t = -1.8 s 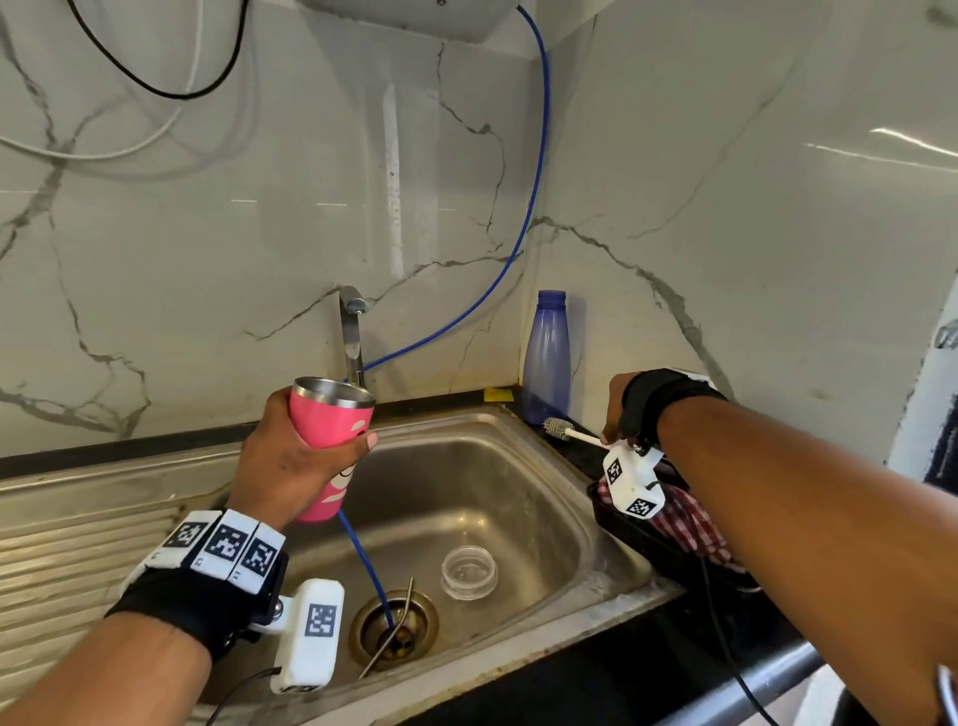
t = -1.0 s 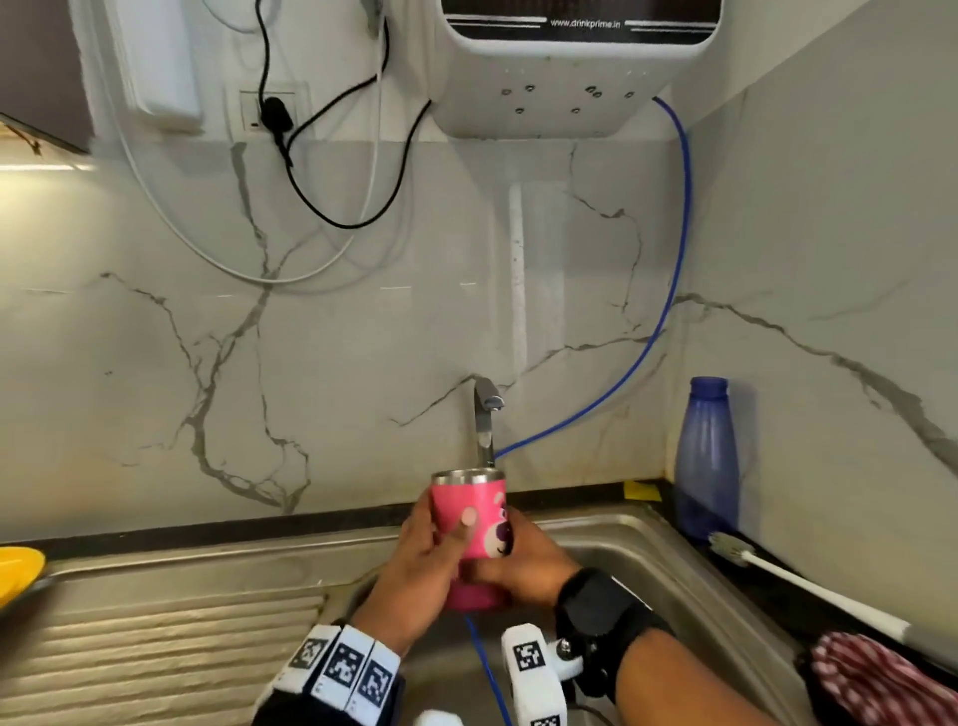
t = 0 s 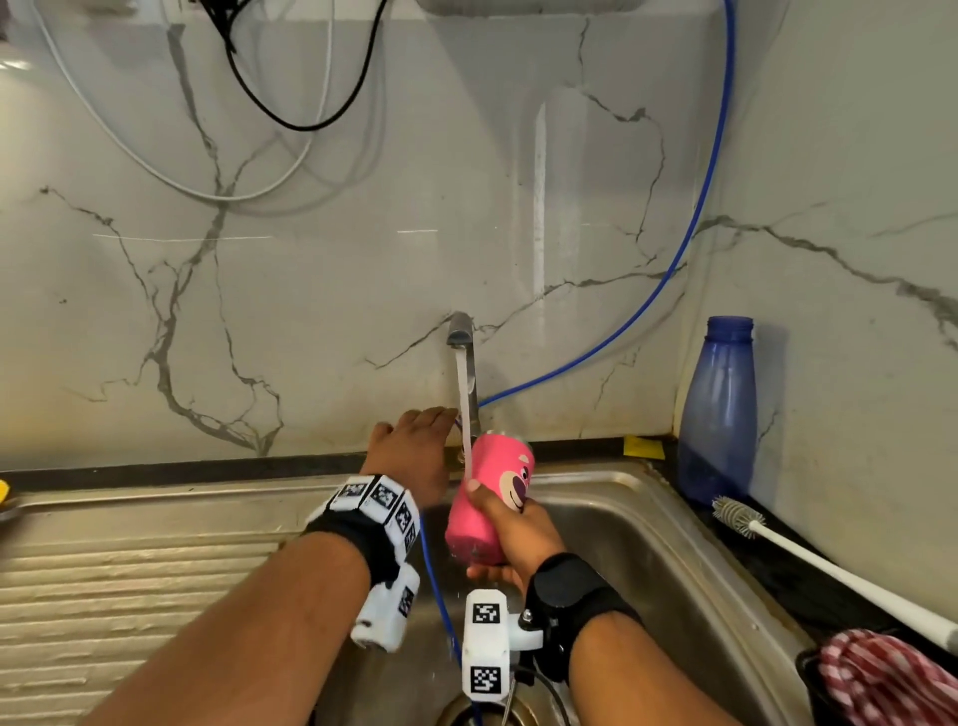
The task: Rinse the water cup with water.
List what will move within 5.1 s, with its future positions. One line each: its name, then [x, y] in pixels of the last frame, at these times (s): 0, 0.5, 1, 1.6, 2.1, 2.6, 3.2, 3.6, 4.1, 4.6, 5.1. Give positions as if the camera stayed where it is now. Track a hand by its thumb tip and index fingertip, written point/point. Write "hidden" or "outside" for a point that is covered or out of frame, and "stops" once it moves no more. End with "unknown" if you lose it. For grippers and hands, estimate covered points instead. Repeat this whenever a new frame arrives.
pink steel-rimmed cup: [491, 497] [474, 490] [457, 486] [462, 501] [483, 488] [472, 544] [479, 509] [468, 543] [460, 477] [479, 503] [483, 492]
left hand: [445, 463]/[455, 410] [498, 549]/[464, 455] [463, 452]/[452, 475] [442, 449]/[443, 488] [449, 474]/[455, 528] [394, 515]/[395, 520] [434, 536]/[437, 514] [451, 580]/[432, 510] [460, 486]/[418, 429] [469, 484]/[464, 443] [452, 490]/[441, 470]
right hand: [462, 490]/[477, 507] [466, 474]/[521, 461] [437, 536]/[475, 484] [456, 513]/[491, 479] [484, 473]/[545, 432] [450, 520]/[486, 478] [455, 516]/[497, 470] [443, 533]/[486, 483] [502, 461]/[475, 511] [516, 492]/[471, 555] [503, 474]/[511, 505]

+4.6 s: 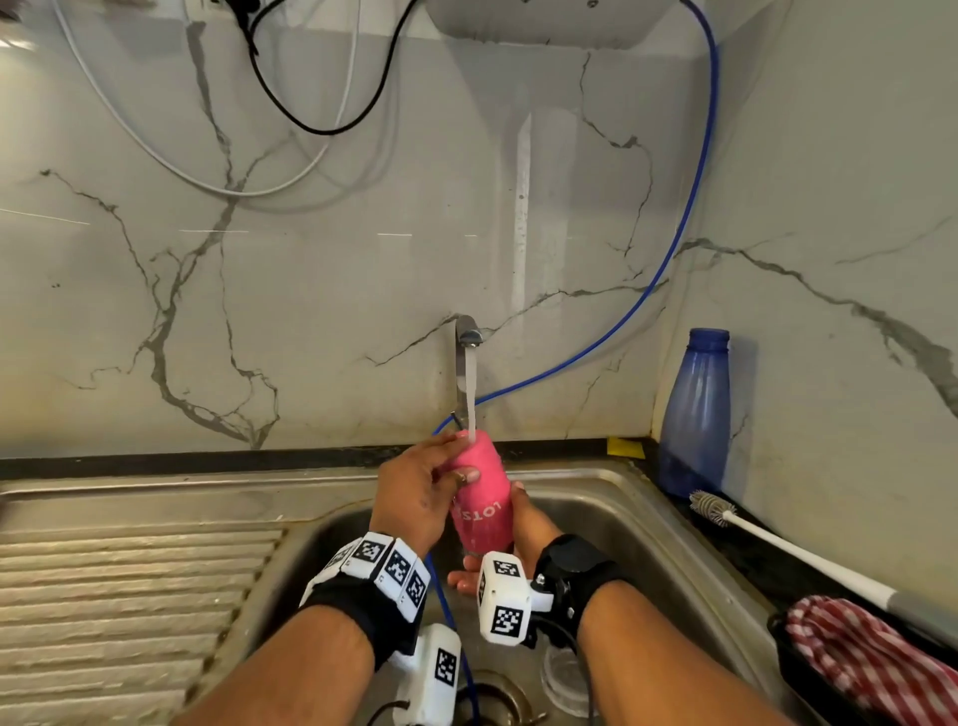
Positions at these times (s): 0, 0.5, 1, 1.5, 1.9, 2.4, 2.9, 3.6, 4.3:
pink steel-rimmed cup: [481, 494] [483, 484] [469, 490] [471, 483] [457, 497] [477, 498] [465, 486] [367, 507] [254, 465]
left hand: [474, 475]/[469, 436] [455, 480]/[443, 462] [469, 529]/[440, 555] [485, 525]/[444, 459] [474, 536]/[442, 470] [477, 553]/[454, 486] [458, 504]/[417, 461] [394, 460]/[351, 432] [278, 429]/[232, 402]
right hand: [513, 485]/[470, 543] [502, 467]/[506, 498] [455, 497]/[491, 465] [478, 451]/[489, 475] [434, 497]/[466, 456] [447, 507]/[479, 456] [476, 457]/[515, 465] [476, 456]/[484, 473] [488, 452]/[489, 462]

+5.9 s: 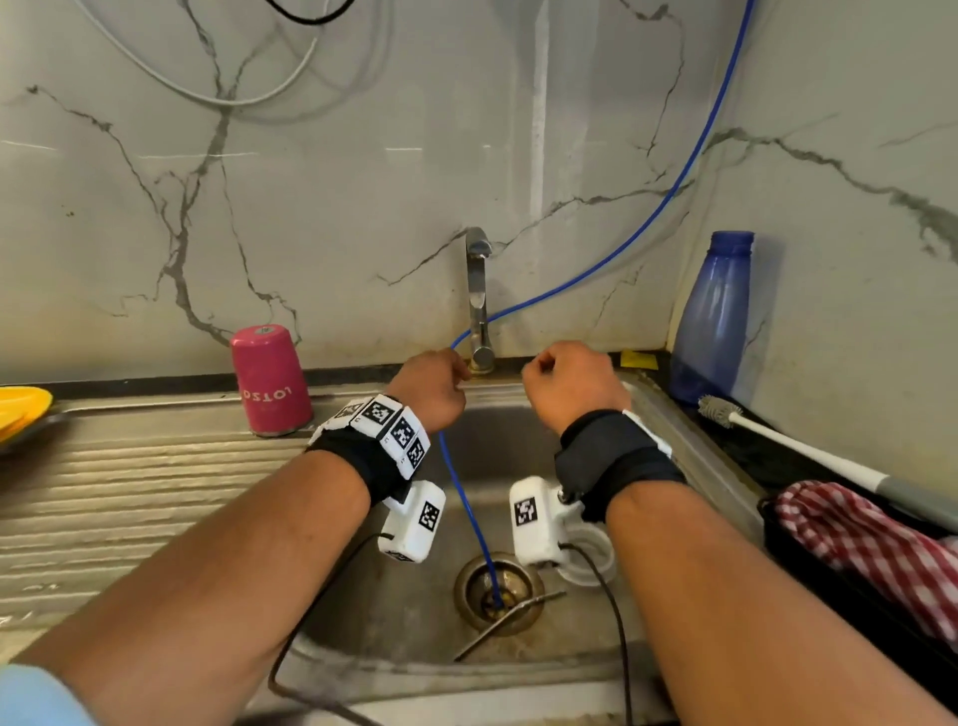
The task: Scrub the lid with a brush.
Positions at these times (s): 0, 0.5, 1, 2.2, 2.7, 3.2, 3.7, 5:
clear round plastic lid: [587, 555] [587, 555] [574, 461] [455, 393] [366, 370] [385, 379] [397, 372] [399, 370]
white and grey bottle brush: [831, 463] [831, 463] [831, 463] [754, 402] [502, 281] [510, 389] [498, 393] [511, 389]
right hand: [528, 361]/[534, 381] [589, 381]/[586, 397] [586, 386]/[592, 402] [766, 403]/[782, 381] [472, 290]/[457, 276] [470, 373]/[468, 368] [454, 370]/[451, 372] [472, 365]/[468, 365]

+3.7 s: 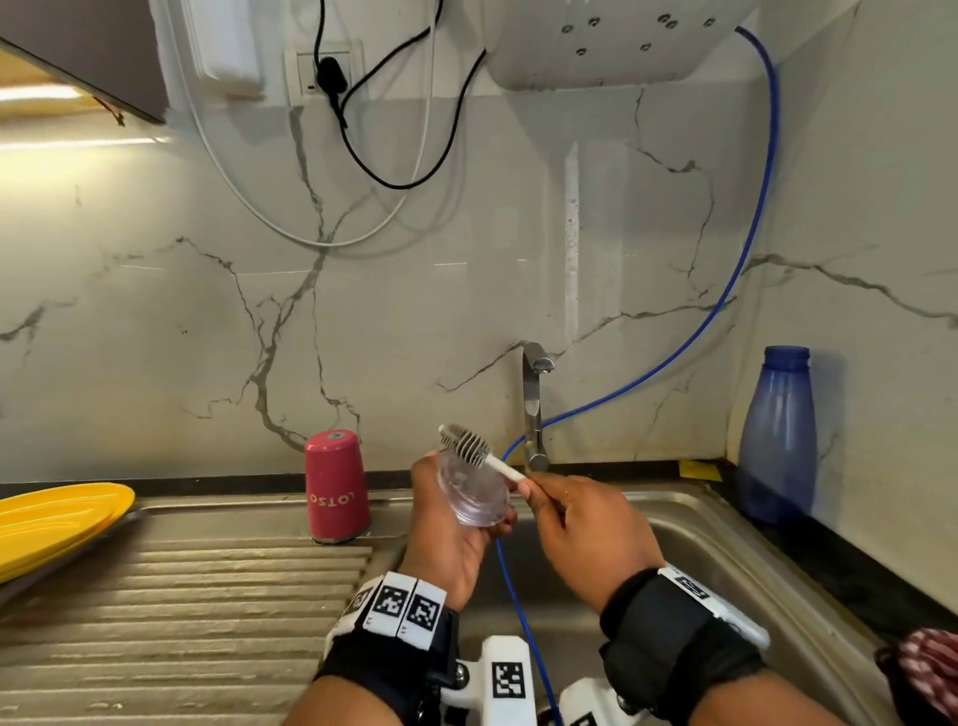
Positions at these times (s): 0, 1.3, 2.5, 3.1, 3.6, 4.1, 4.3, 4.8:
clear round plastic lid: [473, 486] [473, 485] [491, 474] [496, 480] [478, 479] [473, 471] [452, 455] [433, 455]
white and grey bottle brush: [584, 516] [600, 513] [609, 515] [613, 517] [617, 509] [609, 507] [598, 510] [582, 517]
left hand: [445, 449]/[489, 467] [444, 448]/[482, 450] [476, 464]/[494, 471] [476, 470]/[498, 470] [444, 448]/[479, 461] [434, 442]/[454, 477] [408, 437]/[435, 462] [402, 436]/[429, 463]
right hand: [525, 484]/[518, 484] [543, 480]/[536, 479] [555, 478]/[551, 479] [559, 475]/[557, 487] [563, 477]/[559, 473] [559, 475]/[555, 483] [551, 483]/[546, 490] [536, 503]/[528, 490]

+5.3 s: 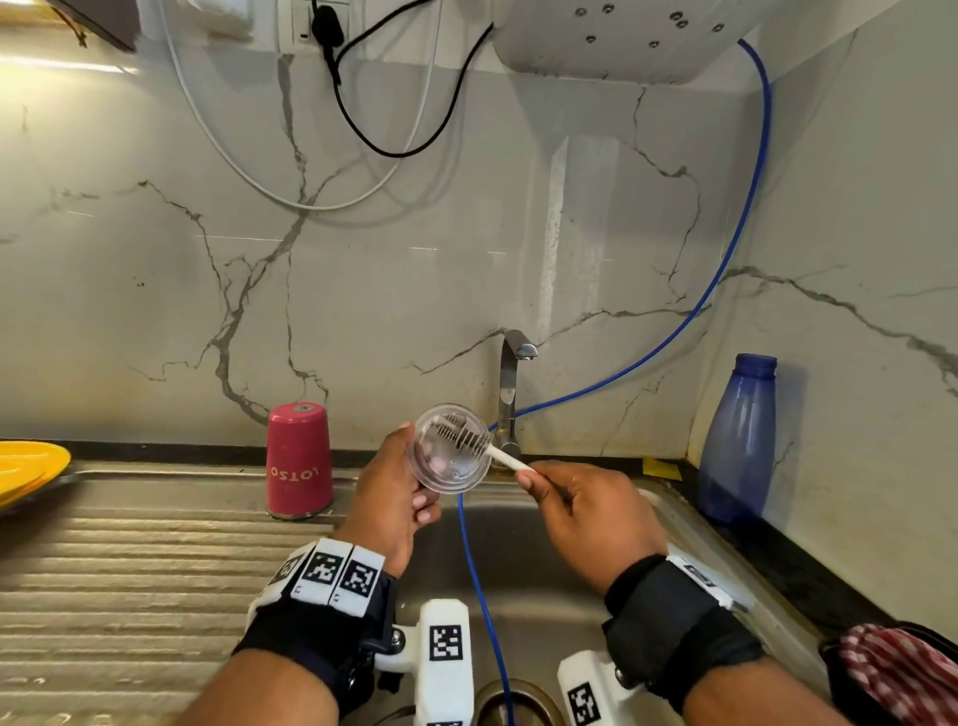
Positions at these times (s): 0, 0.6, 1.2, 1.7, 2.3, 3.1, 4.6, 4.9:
clear round plastic lid: [449, 448] [464, 441] [477, 444] [457, 421] [417, 435] [479, 450] [470, 431] [447, 432]
white and grey bottle brush: [581, 503] [586, 481] [586, 476] [583, 474] [579, 480] [568, 476] [591, 488] [596, 484]
left hand: [406, 427]/[441, 447] [415, 410]/[453, 442] [449, 411]/[475, 425] [423, 404]/[460, 422] [390, 402]/[395, 437] [458, 418]/[480, 441] [440, 419]/[463, 437] [405, 396]/[442, 427]
right hand: [523, 474]/[519, 470] [536, 448]/[538, 455] [541, 440]/[537, 453] [543, 438]/[537, 453] [524, 472]/[518, 464] [521, 446]/[518, 455] [536, 458]/[533, 456] [541, 471]/[533, 463]

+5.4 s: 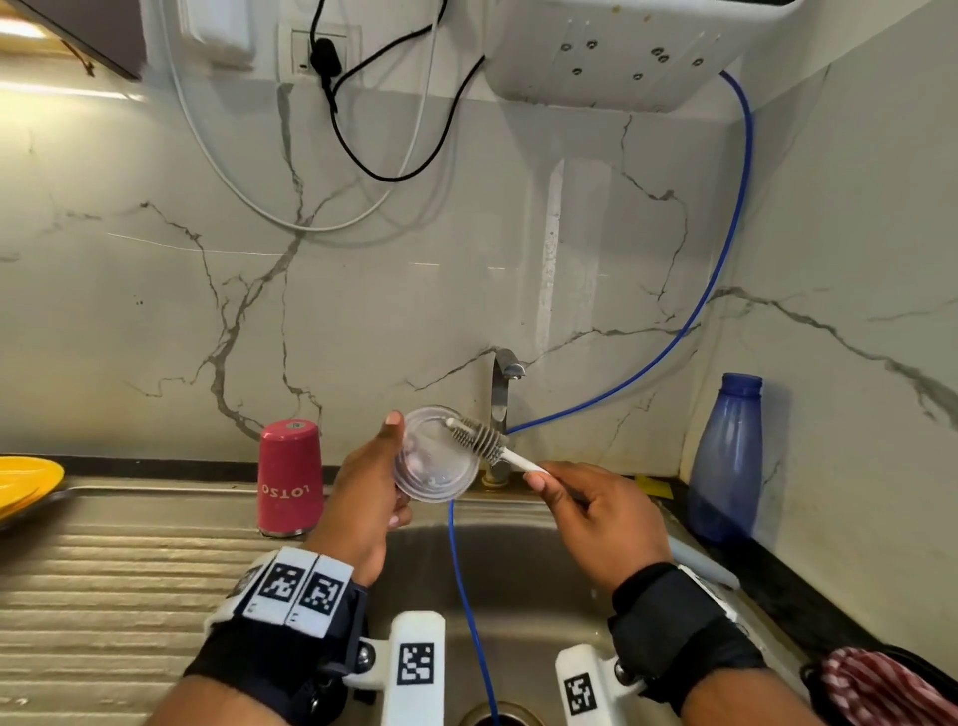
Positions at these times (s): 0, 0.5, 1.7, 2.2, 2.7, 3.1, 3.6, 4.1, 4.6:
clear round plastic lid: [436, 454] [453, 468] [413, 427] [438, 450] [423, 462] [437, 470] [431, 465] [415, 466] [421, 463]
white and grey bottle brush: [581, 495] [569, 501] [577, 513] [566, 508] [560, 513] [569, 515] [575, 510] [568, 509] [537, 520]
left hand: [395, 413]/[429, 444] [419, 423]/[455, 447] [359, 406]/[397, 430] [386, 421]/[427, 444] [376, 432]/[417, 456] [396, 423]/[437, 439] [387, 418]/[424, 447] [370, 429]/[404, 449] [369, 436]/[401, 460]
right hand: [538, 477]/[528, 469] [521, 479]/[517, 483] [539, 495]/[533, 495] [521, 486]/[524, 495] [515, 481]/[521, 499] [520, 484]/[528, 499] [536, 490]/[536, 500] [525, 488]/[521, 488] [495, 499]/[491, 505]

